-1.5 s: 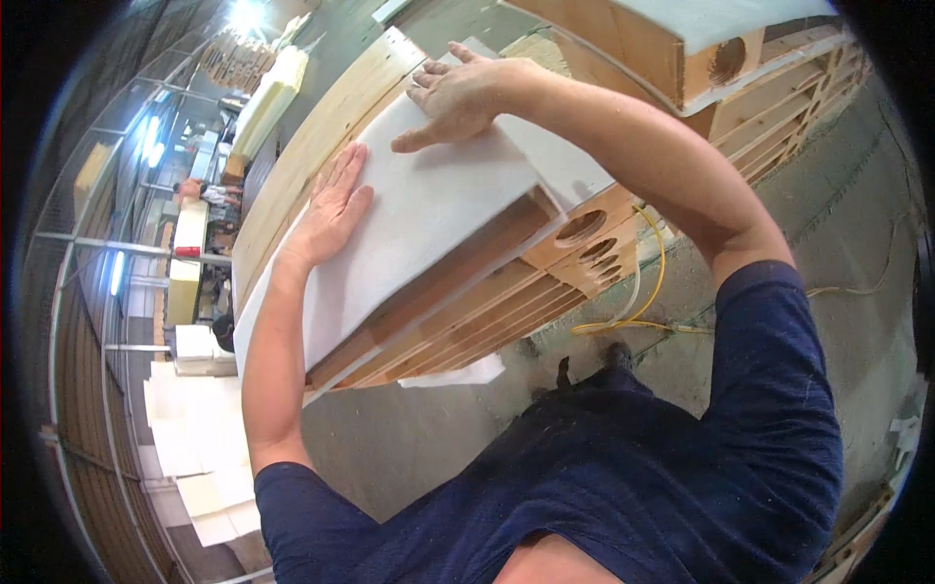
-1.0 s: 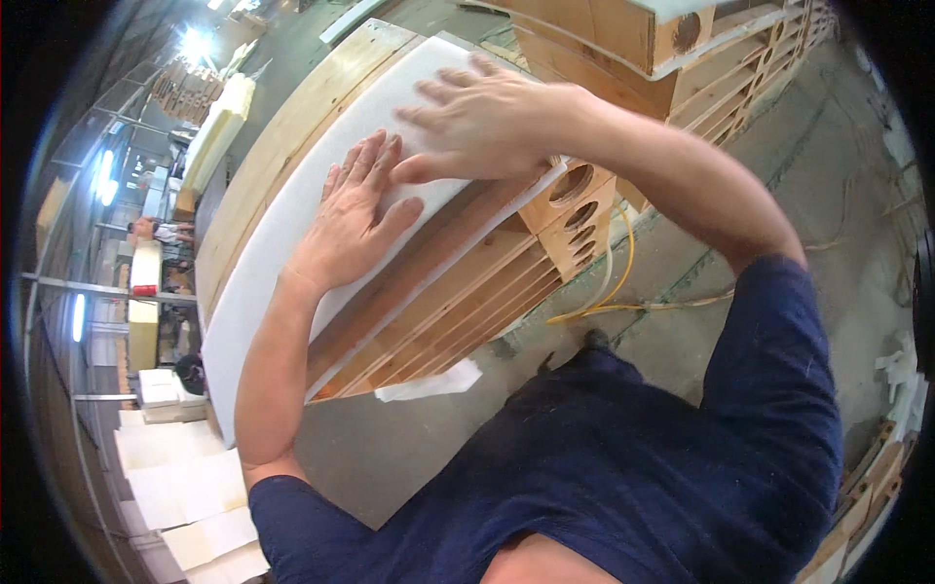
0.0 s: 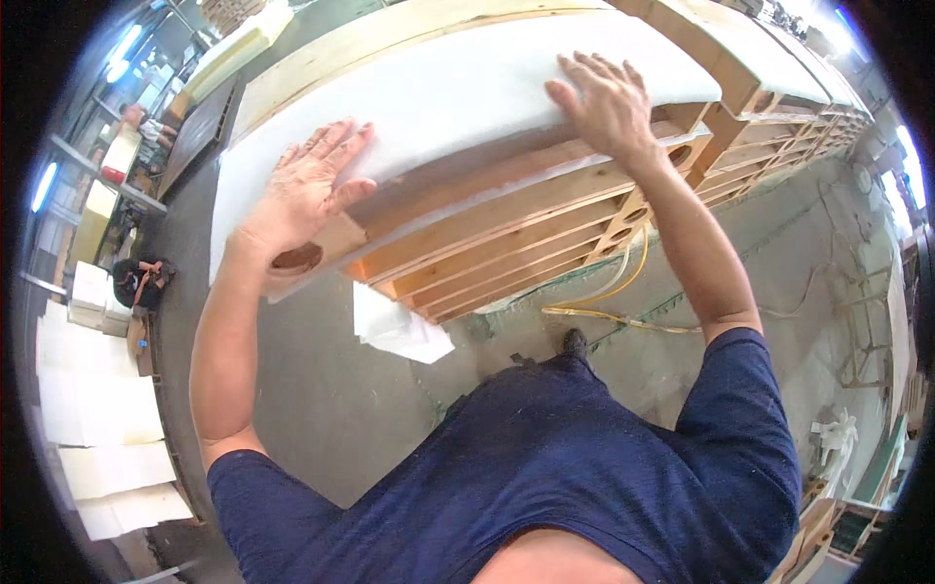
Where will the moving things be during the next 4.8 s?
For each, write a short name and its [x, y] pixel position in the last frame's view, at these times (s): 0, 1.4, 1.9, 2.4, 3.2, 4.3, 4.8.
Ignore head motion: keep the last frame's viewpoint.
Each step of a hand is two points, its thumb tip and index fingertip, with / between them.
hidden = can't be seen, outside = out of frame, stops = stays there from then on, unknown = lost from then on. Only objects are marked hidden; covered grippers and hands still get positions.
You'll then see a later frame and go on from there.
metal spray gun: hidden [622, 196] [609, 186] [614, 177] [751, 423] hidden hidden
yellow and white twin hose: [584, 304] [584, 304] [583, 297] [573, 293] [577, 380] hidden [472, 548]
left hand: [376, 194]/[363, 132] [590, 37]/[528, 20] [503, 60]/[459, 41] [599, 67]/[544, 43] [597, 320]/[599, 299] outside [369, 564]/[404, 563]
right hand: [544, 89]/[567, 55] [640, 221]/[640, 226] [601, 202]/[596, 204] [604, 195]/[611, 194] [740, 422]/[741, 399] unknown

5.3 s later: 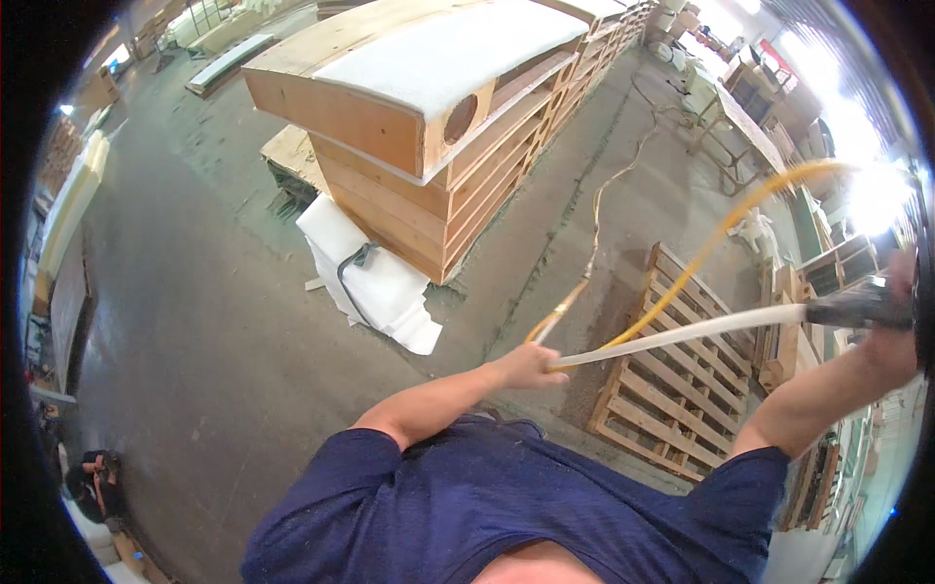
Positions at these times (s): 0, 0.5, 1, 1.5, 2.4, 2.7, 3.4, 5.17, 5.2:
metal spray gun: hidden [519, 296] [552, 349] [390, 264] [164, 196] [172, 234] [451, 256] [584, 125] [580, 125]
yellow and white twin hose: [570, 359] [430, 429] [443, 443] [413, 413] [321, 373] [333, 381] [380, 376] [560, 240] [562, 242]
left hand: [554, 398]/[543, 384] [439, 429]/[427, 414] [442, 439]/[435, 423] [434, 414]/[425, 401] [375, 393]/[370, 379] [375, 394]/[376, 382] [395, 388]/[394, 377] [540, 256]/[538, 255] [546, 259]/[543, 258]

